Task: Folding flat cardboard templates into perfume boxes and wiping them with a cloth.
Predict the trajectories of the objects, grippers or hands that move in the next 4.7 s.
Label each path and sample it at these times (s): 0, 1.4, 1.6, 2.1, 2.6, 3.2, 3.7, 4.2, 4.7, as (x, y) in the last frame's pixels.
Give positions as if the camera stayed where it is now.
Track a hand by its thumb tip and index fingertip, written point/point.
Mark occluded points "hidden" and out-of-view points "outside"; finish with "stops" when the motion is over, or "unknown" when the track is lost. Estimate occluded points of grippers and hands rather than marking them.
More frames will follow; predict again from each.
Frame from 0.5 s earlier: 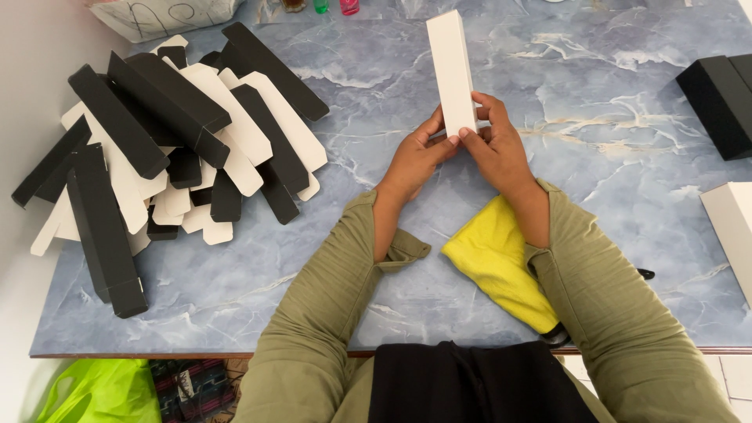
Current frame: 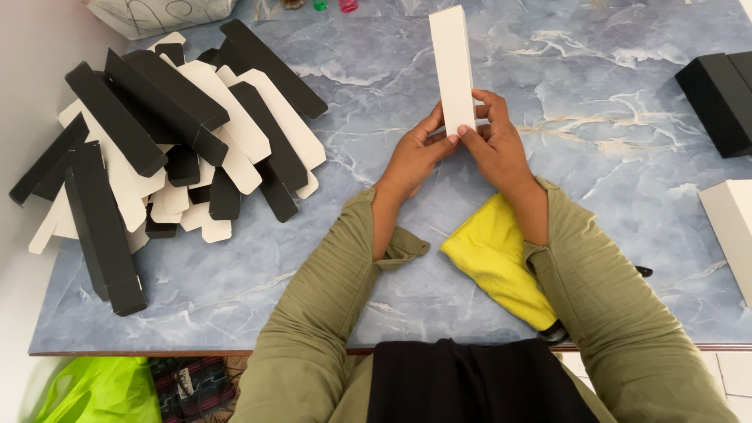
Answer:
long white cardboard perfume box: (452, 72) (455, 72) (454, 72) (453, 74) (451, 76) (449, 81) (457, 73) (472, 71) (478, 77)
left hand: (462, 136)/(448, 97) (462, 135)/(450, 96) (460, 136)/(447, 97) (459, 132)/(447, 98) (461, 135)/(450, 98) (469, 140)/(470, 108) (458, 135)/(444, 98) (469, 144)/(447, 97) (476, 146)/(449, 100)
right hand: (465, 127)/(474, 93) (466, 123)/(476, 91) (465, 123)/(477, 92) (463, 125)/(475, 92) (463, 126)/(474, 93) (462, 128)/(471, 96) (468, 124)/(473, 94) (478, 116)/(474, 93) (462, 121)/(468, 101)

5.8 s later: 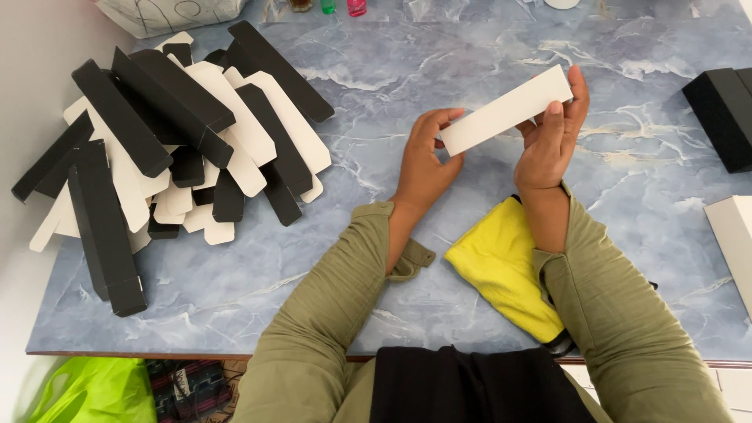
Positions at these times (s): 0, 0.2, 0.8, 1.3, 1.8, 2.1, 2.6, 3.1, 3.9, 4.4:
long white cardboard perfume box: (506, 110) (504, 108) (517, 101) (499, 97) (509, 109) (504, 110) (502, 112) (491, 91) (473, 76) (493, 88)
left hand: (457, 154)/(461, 113) (458, 149)/(458, 111) (482, 154)/(461, 110) (473, 152)/(458, 111) (465, 149)/(451, 107) (462, 146)/(449, 112) (467, 142)/(462, 118) (465, 143)/(460, 122) (452, 129)/(448, 104) (468, 147)/(461, 115)
right hand: (559, 105)/(576, 73) (539, 102)/(572, 80) (539, 100)/(542, 80) (491, 118)/(498, 93) (557, 100)/(580, 83) (526, 101)/(547, 90) (526, 100)/(520, 98) (480, 118)/(470, 120) (484, 117)/(468, 114) (474, 123)/(473, 109)

